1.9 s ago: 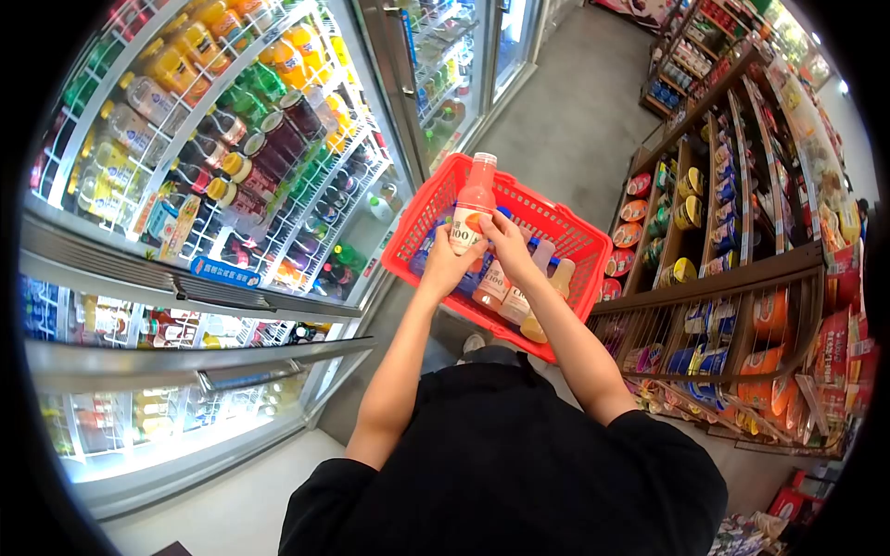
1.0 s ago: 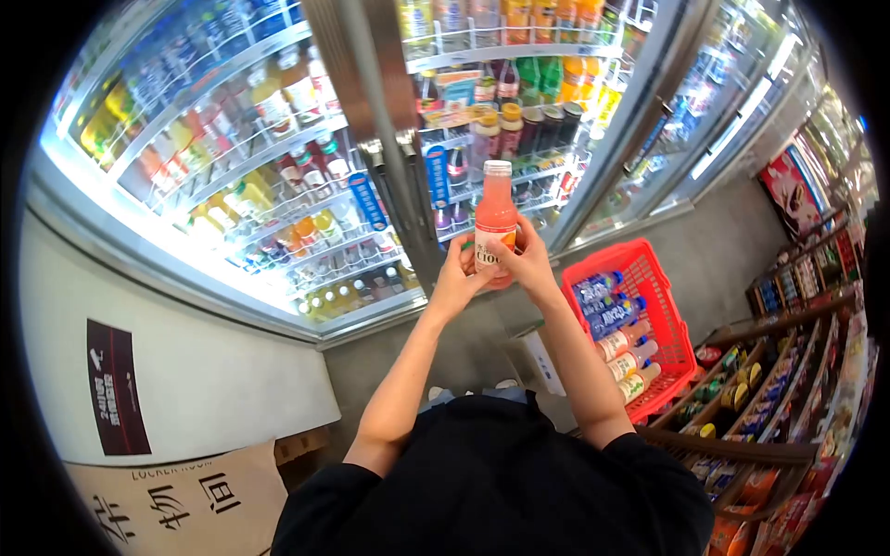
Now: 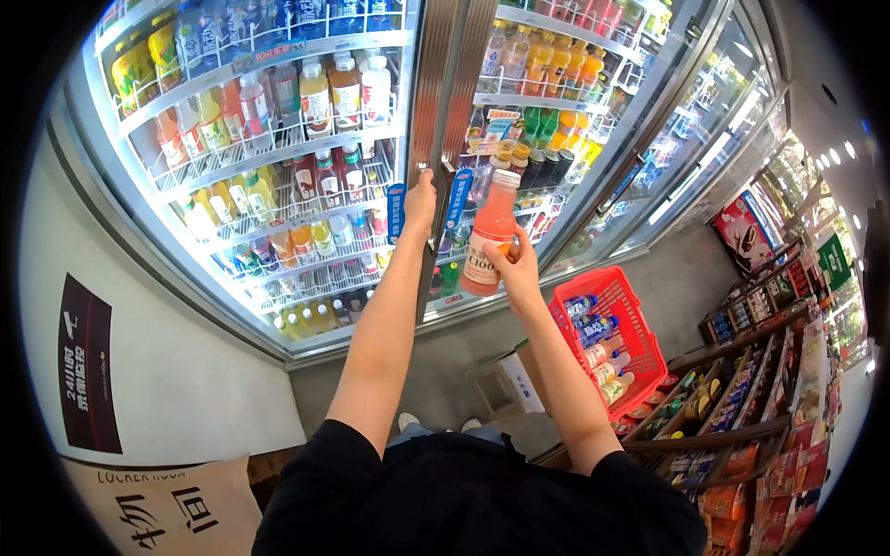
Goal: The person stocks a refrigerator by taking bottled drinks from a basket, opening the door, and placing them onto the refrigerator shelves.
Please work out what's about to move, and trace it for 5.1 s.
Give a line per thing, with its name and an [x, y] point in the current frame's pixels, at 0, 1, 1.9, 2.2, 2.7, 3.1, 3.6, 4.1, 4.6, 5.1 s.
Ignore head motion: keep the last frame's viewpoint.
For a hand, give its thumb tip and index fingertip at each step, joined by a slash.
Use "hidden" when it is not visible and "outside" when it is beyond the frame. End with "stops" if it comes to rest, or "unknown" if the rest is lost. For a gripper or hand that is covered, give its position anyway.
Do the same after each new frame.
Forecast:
pink C100 drink bottle: [491, 235] [477, 352] [343, 355] [309, 329] [287, 229] [260, 180] [226, 123] [219, 115] [225, 120] [230, 117]
glass refrigerator door: [278, 167] [303, 392] [131, 425] [107, 436] [94, 389] [95, 392] [86, 330] stops
left hand: [428, 171]/[433, 196] [403, 464]/[402, 466] [325, 418]/[308, 386] [281, 401]/[262, 367] [277, 242]/[273, 224] [252, 186]/[247, 174] [219, 139]/[209, 122] [215, 128]/[211, 115] [221, 136]/[218, 130] [236, 156]/[233, 143]
right hand: [488, 245]/[501, 222] [486, 377]/[480, 323] [348, 388]/[348, 321] [315, 359]/[315, 300] [288, 248]/[291, 202] [271, 192]/[266, 160] [236, 135]/[236, 104] [229, 125]/[230, 99] [233, 131]/[235, 106] [282, 172]/[279, 153]

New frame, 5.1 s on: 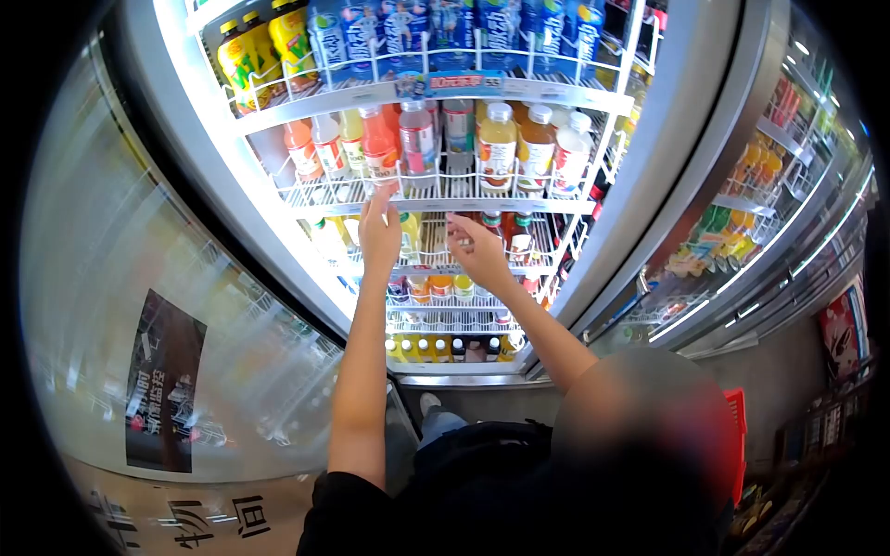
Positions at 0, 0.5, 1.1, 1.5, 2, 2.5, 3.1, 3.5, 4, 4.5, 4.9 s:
left hand: [392, 206]/[389, 187] [537, 276]/[539, 264] [619, 365]/[621, 351] [648, 430]/[652, 417] [665, 494]/[669, 484] [718, 478]/[719, 470] [730, 470]/[730, 467] [704, 494]/[703, 493] [696, 499]/[690, 502] [697, 497]/[692, 499] [708, 492]/[704, 491]
right hand: [452, 242]/[451, 216] [600, 316]/[602, 292] [678, 378]/[676, 362] [696, 442]/[693, 428] [704, 512]/[704, 500] [741, 510]/[741, 498] [739, 511]/[732, 503] [729, 494]/[728, 498] [718, 489]/[711, 496] [707, 495]/[710, 498] [717, 493]/[725, 496]

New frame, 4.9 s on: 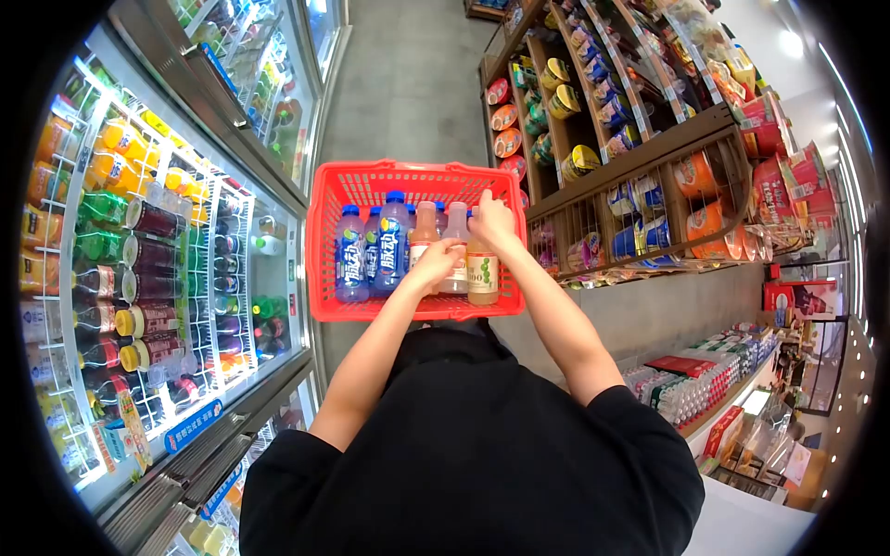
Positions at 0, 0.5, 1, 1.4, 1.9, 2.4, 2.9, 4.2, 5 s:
yellow C100 drink bottle: [481, 263] [474, 253] [429, 248] [375, 246] [409, 303] [354, 439] [265, 519] [282, 539] outside
glass refrigerator door: [243, 480] [243, 480] [243, 480] [243, 480] [243, 480] [243, 480] [243, 480] outside outside
left hand: [461, 249]/[459, 241] [458, 238]/[466, 250] [412, 243]/[432, 238] [356, 255]/[378, 236] [392, 318]/[395, 292] [362, 456]/[339, 435] [250, 541]/[239, 524] [263, 544]/[281, 516] outside
right hand: [474, 220]/[486, 203] [476, 212]/[483, 196] [437, 196]/[443, 180] [396, 246]/[386, 231] [440, 324]/[403, 287] [388, 447]/[339, 423] [287, 519]/[250, 492] [300, 532]/[261, 506] outside

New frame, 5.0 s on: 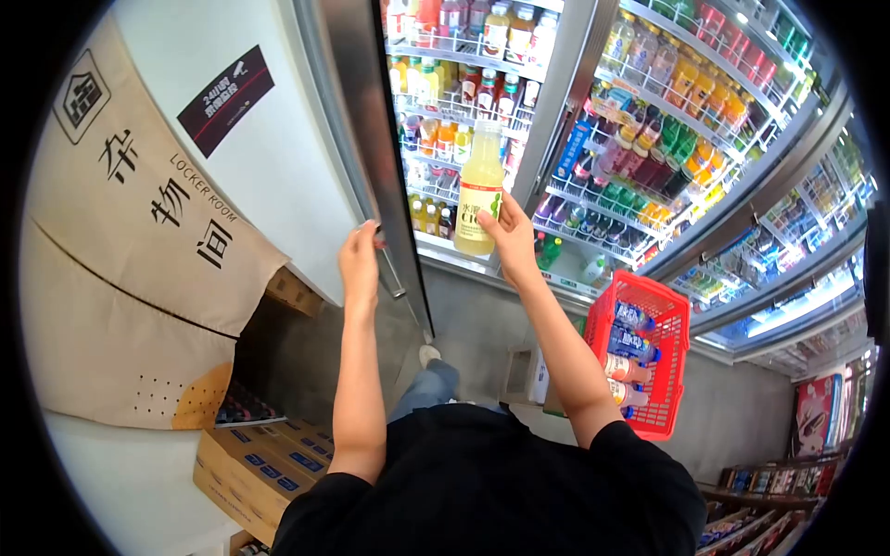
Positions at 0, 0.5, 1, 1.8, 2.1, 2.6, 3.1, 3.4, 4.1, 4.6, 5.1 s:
yellow C100 drink bottle: [480, 192] [447, 158] [430, 131] [425, 77] [421, 57] [396, 23] [392, 8] [397, 10] [401, 20] [403, 20] [408, 14]
glass refrigerator door: [364, 153] [260, 138] [250, 115] [215, 127] [218, 131] [246, 118] stops
left hand: [370, 224]/[379, 236] [392, 178]/[388, 168] [414, 138]/[420, 127] [416, 84]/[416, 78] [414, 63]/[411, 56] [392, 33]/[385, 26] [387, 17]/[383, 10] [392, 13]/[390, 4] [397, 23]/[396, 18] [395, 23]/[388, 14] [408, 34]/[402, 27]
right hand: [479, 213]/[492, 185] [445, 178]/[456, 154] [425, 150]/[445, 127] [431, 93]/[441, 76] [427, 69]/[433, 53] [404, 34]/[409, 20] [396, 18]/[402, 3] [398, 16]/[407, 4] [400, 20]/[406, 9] [405, 24]/[409, 13] [429, 35]/[439, 24]

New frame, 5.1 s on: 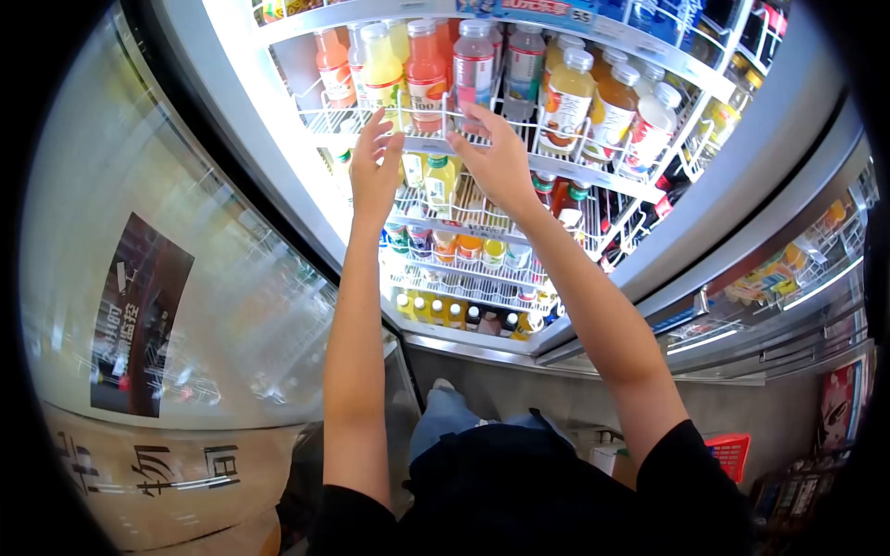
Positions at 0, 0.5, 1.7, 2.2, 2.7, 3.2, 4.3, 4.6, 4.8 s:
cloudy white C100 drink bottle: hidden hidden [672, 529] [672, 529] [672, 529] [674, 530] [691, 535] [706, 523] [717, 495]
left hand: [400, 136]/[383, 112] [562, 230]/[538, 188] [637, 473]/[642, 456] [680, 502]/[683, 492] [703, 535]/[707, 529] [679, 531]/[683, 522] [703, 544]/[697, 537] [710, 545]/[714, 525] [722, 521]/[726, 500]
right hand: [450, 140]/[465, 107] [634, 242]/[630, 202] [698, 522]/[704, 507] [706, 553]/[709, 544] [705, 555]/[701, 546] [708, 535]/[701, 530] [727, 533]/[719, 529] [740, 521]/[736, 513] [735, 510]/[732, 496]

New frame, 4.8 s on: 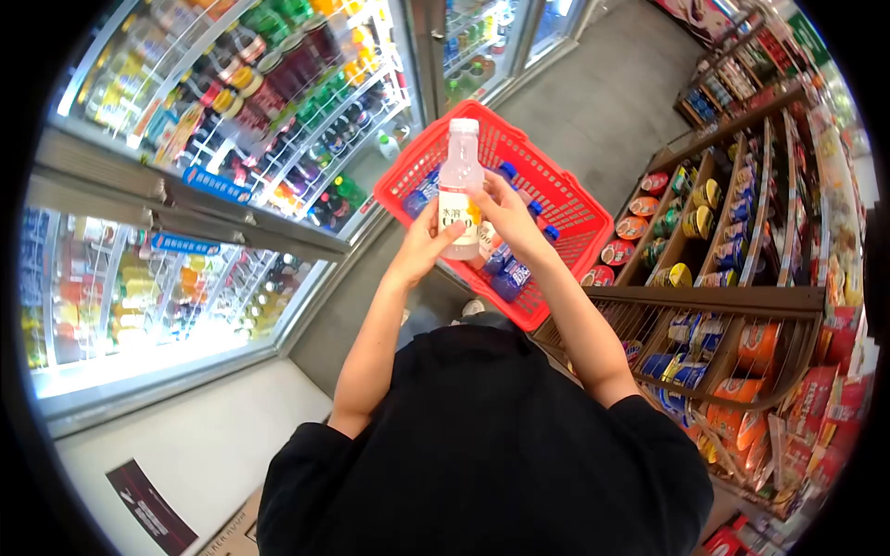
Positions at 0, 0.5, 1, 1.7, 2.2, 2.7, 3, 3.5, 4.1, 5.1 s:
cloudy white C100 drink bottle: [460, 192] [302, 182] [210, 201] [246, 249] [265, 288] [258, 357] [253, 353] [215, 367] [179, 393] [118, 360]
glass refrigerator door: [160, 299] [160, 299] [141, 290] [153, 310] [175, 360] [191, 464] [160, 504] [160, 504] outside [146, 533]
left hand: [462, 219]/[458, 190] [220, 222]/[212, 214] [136, 205]/[149, 216] [149, 216]/[174, 228] [191, 364]/[228, 374] [251, 468]/[245, 471] [200, 400]/[198, 392] [195, 435]/[196, 428] [184, 471]/[176, 455] [109, 396]/[108, 385]
right hand: [470, 188]/[465, 177] [291, 182]/[286, 185] [193, 206]/[193, 210] [230, 268]/[229, 264] [257, 315]/[252, 312] [258, 397]/[255, 393] [247, 395]/[245, 386] [206, 407]/[209, 398] [169, 427]/[172, 419] [107, 385]/[109, 371]

